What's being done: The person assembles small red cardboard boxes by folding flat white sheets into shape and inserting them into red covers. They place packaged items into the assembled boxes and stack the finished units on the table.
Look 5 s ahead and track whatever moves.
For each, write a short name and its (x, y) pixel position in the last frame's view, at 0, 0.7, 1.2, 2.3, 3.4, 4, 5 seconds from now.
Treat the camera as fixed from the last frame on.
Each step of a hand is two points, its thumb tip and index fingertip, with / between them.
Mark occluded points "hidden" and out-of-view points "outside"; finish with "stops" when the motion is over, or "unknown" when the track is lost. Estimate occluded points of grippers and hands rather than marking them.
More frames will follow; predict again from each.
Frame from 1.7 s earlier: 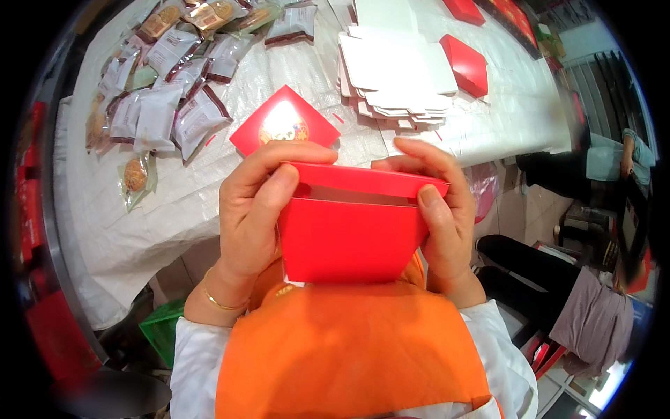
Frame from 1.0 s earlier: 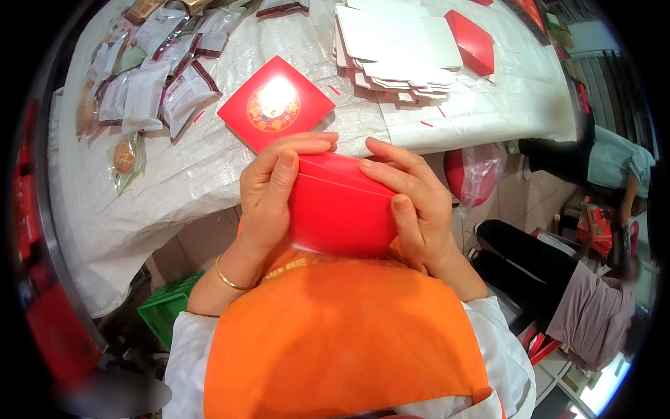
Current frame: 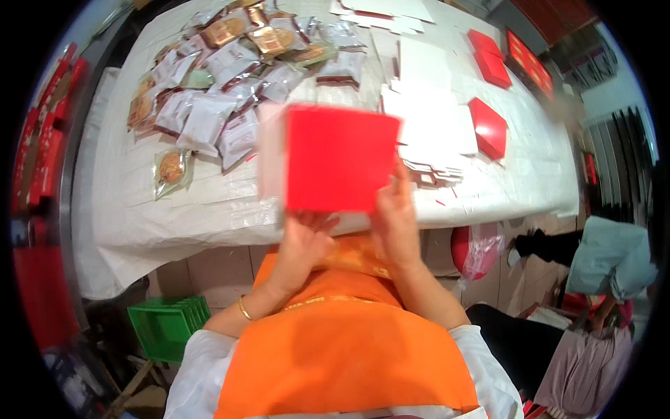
plain red cardboard box: (337, 159) (227, 214) (250, 228) (325, 266) (332, 266) (340, 273) (345, 269)
wrapped mooncake packet: (239, 138) (234, 142) (245, 132) (306, 205) (327, 250) (336, 262) hidden
left hand: (314, 225)/(306, 190) (203, 229)/(192, 214) (236, 238)/(195, 206) (309, 272)/(281, 231) (305, 285)/(281, 242) (291, 268)/(297, 247) (299, 248)/(316, 237)
right hand: (382, 189)/(396, 154) (250, 158)/(232, 123) (265, 139)/(242, 121) (338, 215)/(329, 173) (409, 249)/(388, 227) (399, 259)/(392, 245) (392, 254)/(374, 240)

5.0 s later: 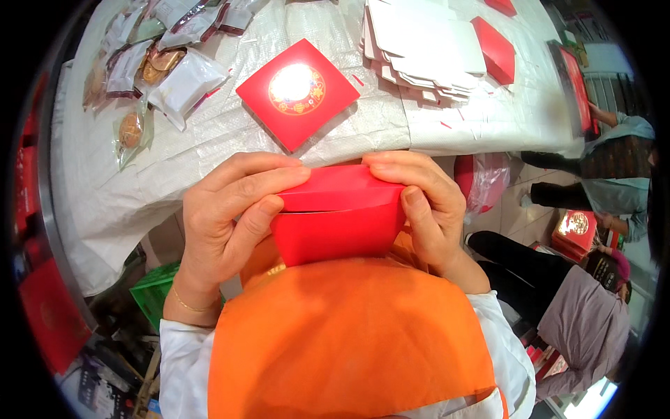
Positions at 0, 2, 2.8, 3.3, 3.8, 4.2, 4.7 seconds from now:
plain red cardboard box: (340, 215) (347, 214) (341, 209) (338, 210) (339, 211) (314, 190) (472, 2)
left hand: (275, 195)/(297, 176) (289, 213)/(301, 174) (289, 201)/(293, 172) (287, 198)/(289, 172) (296, 205)/(295, 175) (270, 172)/(267, 155) (275, 55)/(253, 21)
right hand: (401, 189)/(377, 172) (447, 204)/(371, 181) (390, 212)/(379, 168) (417, 212)/(406, 184) (403, 209)/(374, 178) (350, 216)/(369, 147) (499, 21)/(493, 16)

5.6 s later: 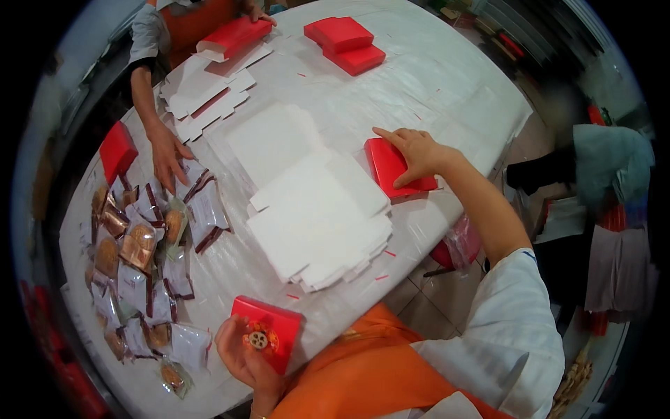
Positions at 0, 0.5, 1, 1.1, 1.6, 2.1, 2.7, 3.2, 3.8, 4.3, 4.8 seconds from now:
plain red cardboard box: (398, 168) (432, 212) (435, 266) (408, 335) (298, 389) (306, 406) (290, 404) (282, 401) (314, 413) outside outside
wrapped mooncake packet: (208, 217) (208, 217) (208, 217) (208, 217) (208, 217) (208, 217) (207, 219) (225, 198) (276, 397) (305, 409) (309, 402)
left hand: (243, 349)/(230, 323) (317, 358)/(323, 350) (342, 373)/(331, 353) (353, 365)/(331, 340) (295, 388)/(243, 371) (273, 404)/(259, 389) (263, 399)/(258, 385) (263, 395)/(252, 383) (283, 405)/(270, 393) outside/(295, 412) outside/(292, 407)
right hand: (398, 182)/(380, 126) (434, 210)/(451, 179) (454, 260)/(454, 230) (427, 315)/(409, 291) (338, 360)/(328, 336) (312, 366)/(313, 359) (227, 241)/(201, 209) (231, 216)/(219, 195) (298, 406)/(265, 399) (322, 409)/(291, 409) (345, 387)/(326, 369)

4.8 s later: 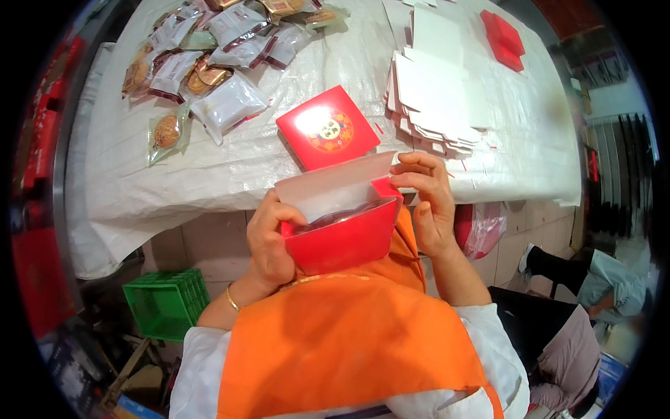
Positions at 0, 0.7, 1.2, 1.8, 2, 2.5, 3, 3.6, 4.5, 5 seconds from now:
plain red cardboard box: (341, 236) (355, 232) (359, 230) (373, 241) (374, 242) (373, 232) (380, 233) (391, 227) (374, 227) (490, 76)
wrapped mooncake packet: (337, 217) hidden hidden (352, 224) (357, 224) hidden hidden hidden hidden hidden
left hand: (274, 237)/(299, 220) (272, 194)/(293, 207) (272, 189)/(292, 204) (299, 220)/(313, 221) (308, 215)/(311, 222) (318, 204)/(319, 178) (327, 204)/(337, 190) (336, 220)/(352, 200) (332, 216)/(326, 193) (336, 81)/(317, 44)
right hand: (418, 201)/(399, 180) (421, 203)/(386, 167) (384, 204)/(377, 181) (408, 207)/(395, 211) (414, 210)/(403, 219) (416, 205)/(405, 185) (415, 210)/(405, 196) (440, 231)/(399, 208) (374, 225)/(387, 190) (511, 96)/(510, 88)

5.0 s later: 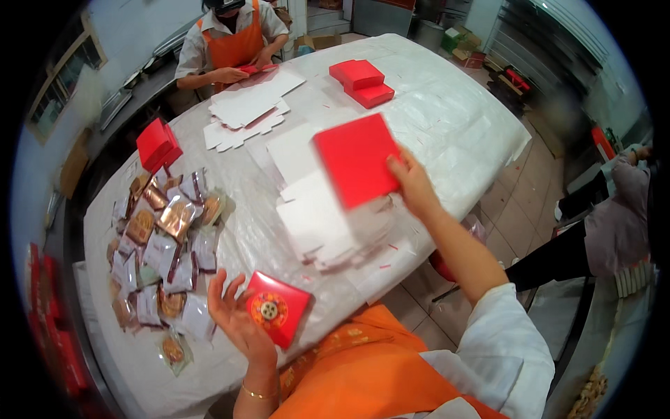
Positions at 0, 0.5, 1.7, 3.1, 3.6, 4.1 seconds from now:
plain red cardboard box: (359, 160) (362, 115) (380, 121) stops
red box with round emblem: (274, 309) (274, 309) (277, 274) (370, 93) stops
bunch of flat white box sheets: (327, 215) (327, 215) (327, 215) (330, 212) (329, 210) (300, 229)
left hand: (237, 313)/(214, 278) (232, 325)/(225, 308) (253, 326)/(226, 304) (314, 243)/(290, 221) (311, 237)/(292, 215) (280, 244)/(279, 233)
right hand: (389, 160)/(388, 144) (376, 131)/(377, 118) (309, 263)/(303, 239) (380, 190)/(378, 172) (374, 189)/(371, 177) (352, 207)/(347, 192)

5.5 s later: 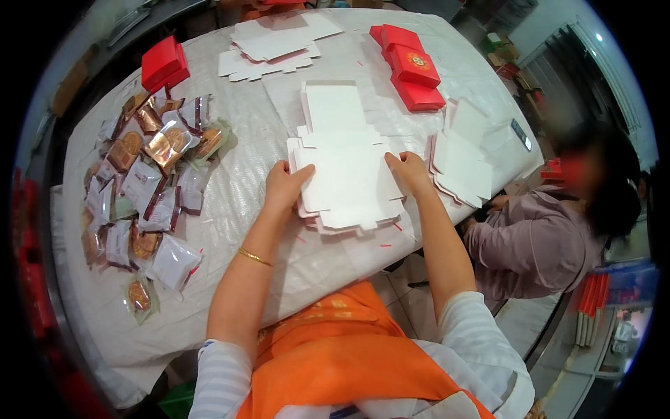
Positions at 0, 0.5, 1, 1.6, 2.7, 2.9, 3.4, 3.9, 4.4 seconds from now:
stack of flat white box sheets: (345, 180) (306, 213) (306, 220) (323, 266) stops
bunch of red and white box sheets: hidden hidden (306, 213) (314, 206) (307, 206) (311, 209) (314, 234) (309, 207) (311, 215)
left hand: (310, 168)/(297, 168) (267, 220)/(252, 207) (274, 229)/(242, 208) (266, 221)/(251, 200) (268, 172)/(259, 157) (272, 179)/(270, 166) (272, 200)/(282, 185) (274, 182)/(276, 161) (274, 184)/(276, 176)
right hand: (387, 157)/(397, 162) (347, 182)/(356, 165) (350, 189)/(349, 167) (360, 173)/(354, 171) (353, 174)/(349, 160) (323, 154)/(317, 136) (325, 184)/(318, 177) (321, 151)/(314, 139) (326, 177)/(313, 167)

